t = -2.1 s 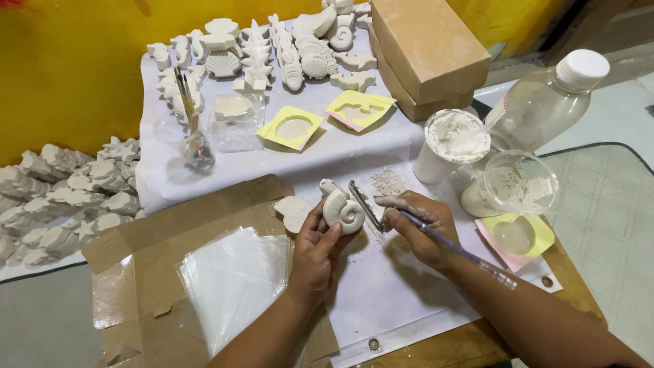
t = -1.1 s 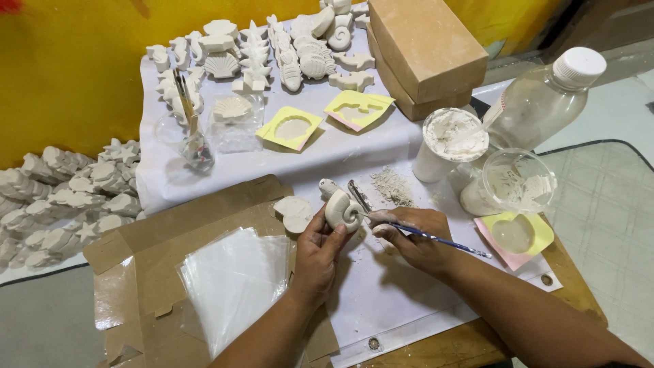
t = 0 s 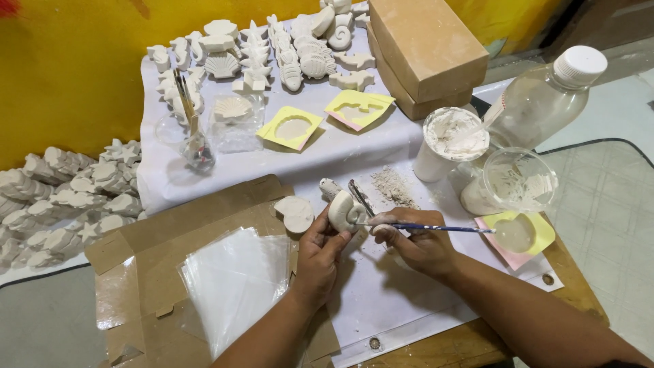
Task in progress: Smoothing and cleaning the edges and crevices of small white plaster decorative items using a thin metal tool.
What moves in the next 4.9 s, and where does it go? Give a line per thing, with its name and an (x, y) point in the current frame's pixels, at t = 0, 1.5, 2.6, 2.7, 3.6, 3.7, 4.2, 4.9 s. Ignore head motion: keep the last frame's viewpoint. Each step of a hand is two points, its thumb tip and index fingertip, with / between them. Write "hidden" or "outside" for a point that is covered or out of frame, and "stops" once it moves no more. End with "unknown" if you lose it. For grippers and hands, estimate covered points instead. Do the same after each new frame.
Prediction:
thin blue-handled metal tool: (424, 227) (419, 224) (423, 231) (429, 241) (421, 227) (423, 228) (424, 240) (427, 228)

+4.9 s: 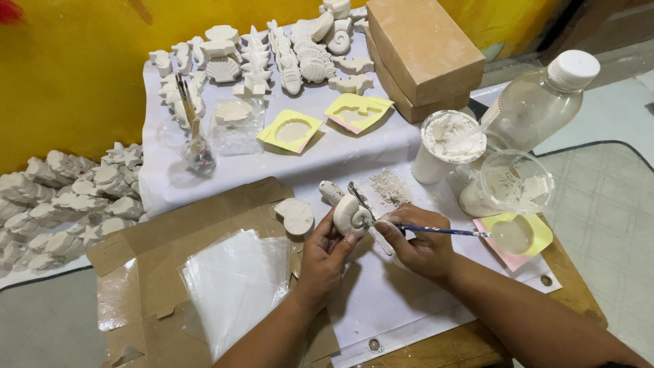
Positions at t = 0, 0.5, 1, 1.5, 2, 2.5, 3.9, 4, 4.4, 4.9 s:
white plaster spiral shell: (352, 217) (351, 217) (349, 219) (334, 234) (320, 242) (330, 248) (357, 216) (365, 211) (385, 192) (378, 199)
thin blue-handled metal tool: (424, 229) (426, 222) (445, 212) (392, 164) (397, 168) (385, 161) stops
left hand: (356, 237)/(350, 206) (355, 239)/(344, 203) (346, 230)/(339, 203) (316, 215)/(338, 215) (302, 219)/(339, 224) (312, 225)/(348, 222) (327, 230)/(341, 206) (329, 229)/(343, 207) (346, 233)/(356, 245) (348, 232)/(352, 214)
right hand: (379, 226)/(380, 227) (381, 215)/(385, 228) (398, 195)/(402, 200) (404, 191)/(408, 195) (408, 199)/(424, 187) (371, 229)/(396, 239) (355, 244)/(368, 202) (359, 238)/(372, 201) (393, 212)/(383, 187) (371, 227)/(387, 188)

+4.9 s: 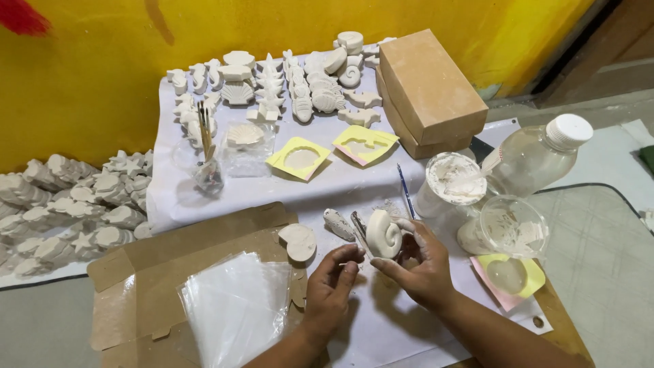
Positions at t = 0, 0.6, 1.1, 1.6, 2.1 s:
white plaster spiral shell: (383, 234) (369, 254) (377, 253) (380, 250) (390, 236)
left hand: (353, 265)/(357, 247) (357, 264)/(372, 250) (364, 260)/(378, 247) (368, 259)/(381, 247) (366, 298)/(374, 300)
right hand: (375, 261)/(392, 224) (365, 275)/(379, 239) (414, 247)/(429, 276) (376, 271)/(389, 237) (420, 233)/(372, 232)

